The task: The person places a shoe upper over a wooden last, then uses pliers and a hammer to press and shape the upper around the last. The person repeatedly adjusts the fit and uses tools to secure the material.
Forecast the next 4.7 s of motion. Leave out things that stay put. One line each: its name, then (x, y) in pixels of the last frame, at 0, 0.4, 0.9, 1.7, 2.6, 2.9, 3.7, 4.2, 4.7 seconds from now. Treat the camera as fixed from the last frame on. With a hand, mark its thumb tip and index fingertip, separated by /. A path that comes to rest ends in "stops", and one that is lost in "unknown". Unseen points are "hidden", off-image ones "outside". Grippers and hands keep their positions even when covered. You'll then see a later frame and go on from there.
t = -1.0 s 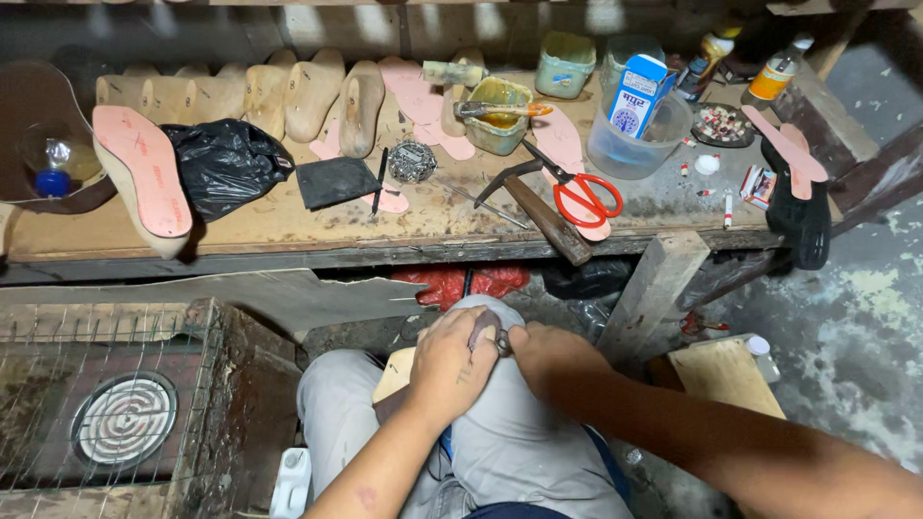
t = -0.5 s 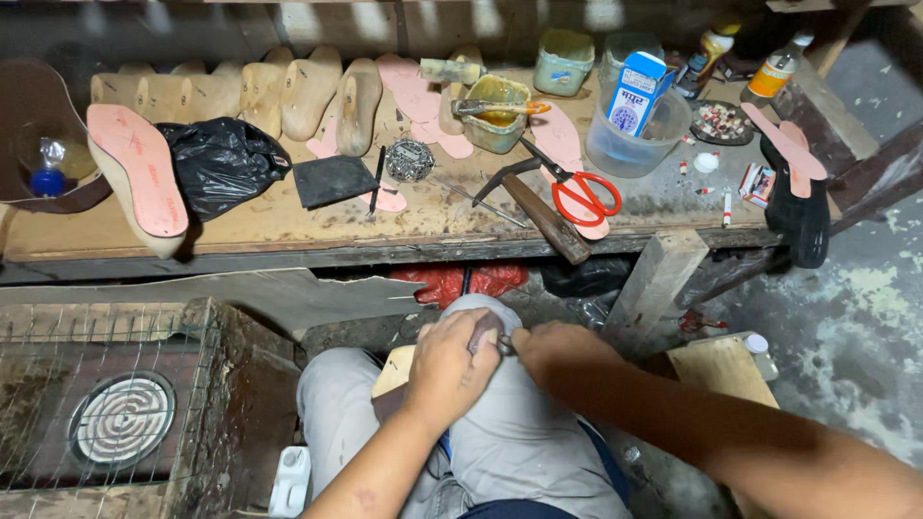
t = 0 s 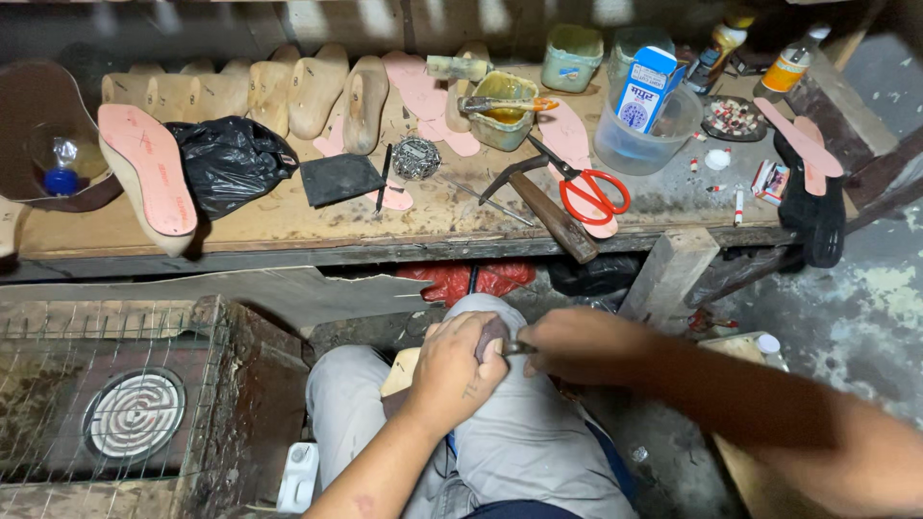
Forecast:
wooden last with brown shoe upper: (414, 373) (477, 336) (468, 331) (445, 365) (419, 374) (420, 376) (421, 373) (422, 374) (427, 361)
metal pincer pliers: (519, 347) (512, 339) (500, 354) (461, 215) (469, 218) stops
wooden-handled cobbler's hammer: (545, 211) (545, 211) (545, 211) (545, 211) (555, 284) (639, 305) (509, 351) (511, 355) (569, 333)
left hand: (496, 347)/(491, 318) (482, 334)/(480, 314) (474, 331)/(476, 309) (475, 334)/(471, 304) (438, 375)/(448, 337) (438, 374)/(453, 341) (443, 375)/(460, 336) (445, 371)/(453, 336) (437, 359)/(448, 329)
right hand: (534, 377)/(541, 361) (519, 370)/(508, 352) (485, 398)/(513, 397) (467, 243)/(466, 202) (572, 291)/(548, 293) (588, 334)/(586, 326) (513, 378)/(535, 363) (495, 378)/(513, 356) (564, 348)/(562, 355)

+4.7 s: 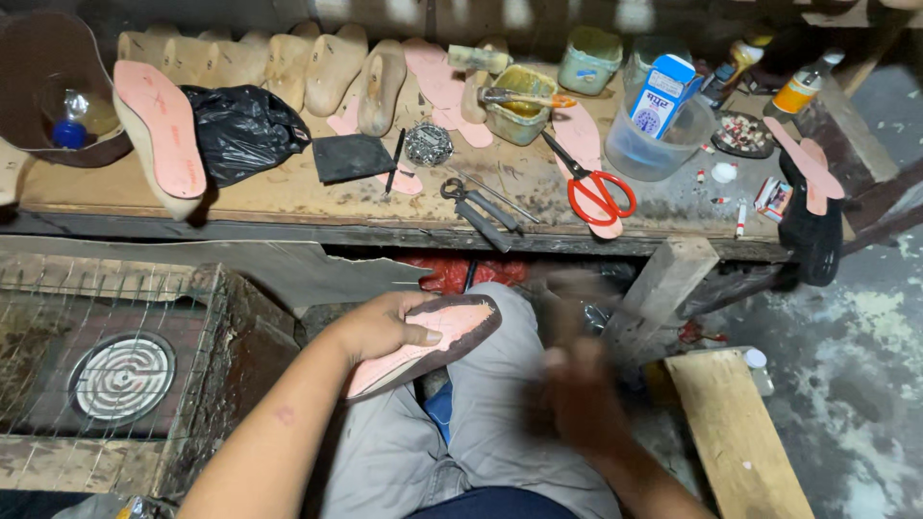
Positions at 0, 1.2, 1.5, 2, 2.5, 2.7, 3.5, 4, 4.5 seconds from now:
wooden last with brown shoe upper: (425, 346) (419, 327) (348, 337) (351, 339) (420, 340) (417, 342) (352, 323) (302, 357) (289, 352)
wooden-handled cobbler's hammer: (573, 324) (570, 309) (518, 294) (452, 297) (626, 302) (545, 342) (531, 285) (416, 282) (409, 300)
left hand: (436, 344)/(448, 316) (422, 344)/(412, 290) (357, 355)/(337, 304) (359, 357)/(338, 301) (456, 360)/(466, 306) (458, 362)/(467, 308) (370, 332)/(343, 285) (311, 357)/(292, 322) (281, 345)/(264, 312)
right hand: (564, 341)/(561, 349) (558, 355)/(560, 348) (531, 334)/(535, 275) (464, 333)/(456, 275) (602, 345)/(612, 302) (560, 381)/(560, 331) (538, 326)/(543, 263) (438, 327)/(426, 257) (422, 333)/(418, 281)

